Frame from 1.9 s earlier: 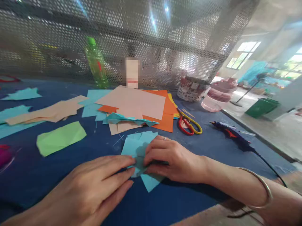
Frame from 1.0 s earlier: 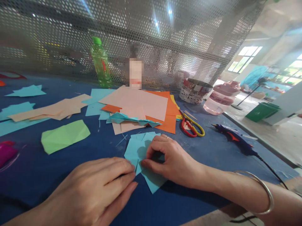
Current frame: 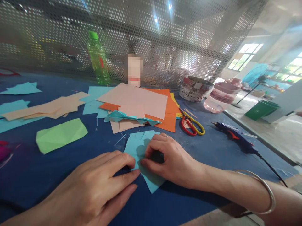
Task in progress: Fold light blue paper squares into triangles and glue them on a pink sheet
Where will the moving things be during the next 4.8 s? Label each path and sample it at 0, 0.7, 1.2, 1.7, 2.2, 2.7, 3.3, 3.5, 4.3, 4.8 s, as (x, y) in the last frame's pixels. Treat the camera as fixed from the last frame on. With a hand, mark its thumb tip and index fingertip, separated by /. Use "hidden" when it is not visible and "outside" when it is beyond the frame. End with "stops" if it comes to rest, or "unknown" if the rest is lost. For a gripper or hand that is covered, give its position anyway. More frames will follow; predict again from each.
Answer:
light blue paper square: (136, 153) (137, 154) (140, 153) (143, 154) (143, 162) (142, 160) (143, 158) (143, 157) (149, 154) (148, 151)
left hand: (133, 177)/(142, 176) (134, 181)/(140, 181) (133, 182)/(141, 182) (131, 177)/(141, 166) (131, 179)/(143, 174) (131, 180)/(143, 176) (136, 184)/(146, 169) (137, 184)/(146, 171) (135, 186)/(147, 176) (133, 179)/(143, 169)
right hand: (142, 162)/(149, 162) (152, 153)/(148, 150) (160, 146)/(141, 140) (154, 150)/(152, 155) (150, 178)/(151, 168) (146, 162)/(154, 160) (148, 160)/(154, 160) (146, 161)/(154, 159) (173, 152)/(151, 142) (163, 147)/(158, 153)

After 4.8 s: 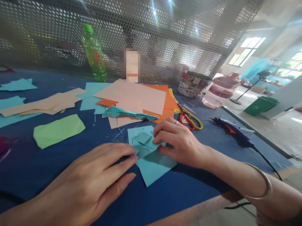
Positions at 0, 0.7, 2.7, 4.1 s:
light blue paper square: (145, 146) (141, 155) (139, 153) (139, 152)
left hand: (130, 172)/(140, 162) (132, 173)/(141, 165) (127, 179)/(140, 169) (130, 183)/(140, 175)
right hand: (160, 142)/(155, 148) (151, 161)/(146, 166) (148, 157)/(153, 160) (149, 157)/(152, 148)

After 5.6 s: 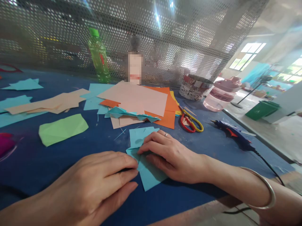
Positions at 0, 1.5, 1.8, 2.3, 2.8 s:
left hand: (134, 180)/(141, 177) (133, 177)/(144, 172) (134, 178)/(144, 171) (135, 179)/(147, 171) (131, 178)/(144, 173)
right hand: (149, 156)/(139, 155) (153, 159)/(147, 169) (152, 158)/(147, 169) (156, 158)/(146, 168) (162, 159)/(147, 170)

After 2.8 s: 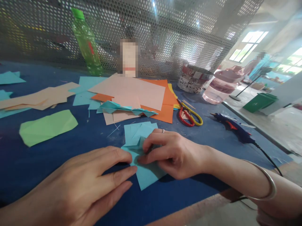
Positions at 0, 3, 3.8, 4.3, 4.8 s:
right hand: (159, 155)/(143, 168) (154, 150)/(142, 157) (147, 147)/(144, 154) (148, 152)/(145, 158) (149, 152)/(144, 157)

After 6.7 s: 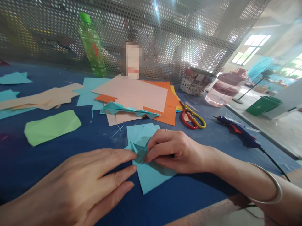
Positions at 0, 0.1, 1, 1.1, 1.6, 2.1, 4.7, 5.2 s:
left hand: (122, 182)/(137, 170) (122, 182)/(137, 169) (129, 183)/(142, 169) (129, 184)/(142, 169) (129, 181)/(143, 168) (127, 181)/(140, 168) (127, 190)/(143, 158) (130, 187)/(144, 165)
right hand: (153, 158)/(147, 166) (153, 158)/(148, 166) (161, 157)/(154, 167) (162, 156)/(155, 165) (157, 159)/(155, 166) (158, 161)/(157, 167) (155, 158)/(156, 166) (158, 157)/(153, 162)

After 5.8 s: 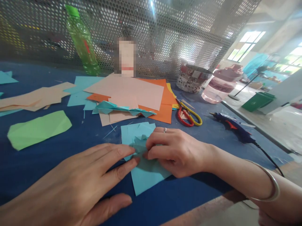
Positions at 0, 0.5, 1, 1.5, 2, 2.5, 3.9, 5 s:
left hand: (123, 187)/(139, 161) (126, 188)/(139, 164) (126, 189)/(138, 165) (124, 190)/(138, 165) (119, 188)/(138, 157) (124, 189)/(141, 160) (124, 195)/(143, 161) unknown
right hand: (158, 153)/(151, 162) (157, 157)/(158, 163) (159, 156)/(156, 162) (160, 141)/(150, 147) (148, 153)/(146, 156) (149, 152)/(146, 155) (152, 157)/(150, 163) (161, 149)/(149, 156)

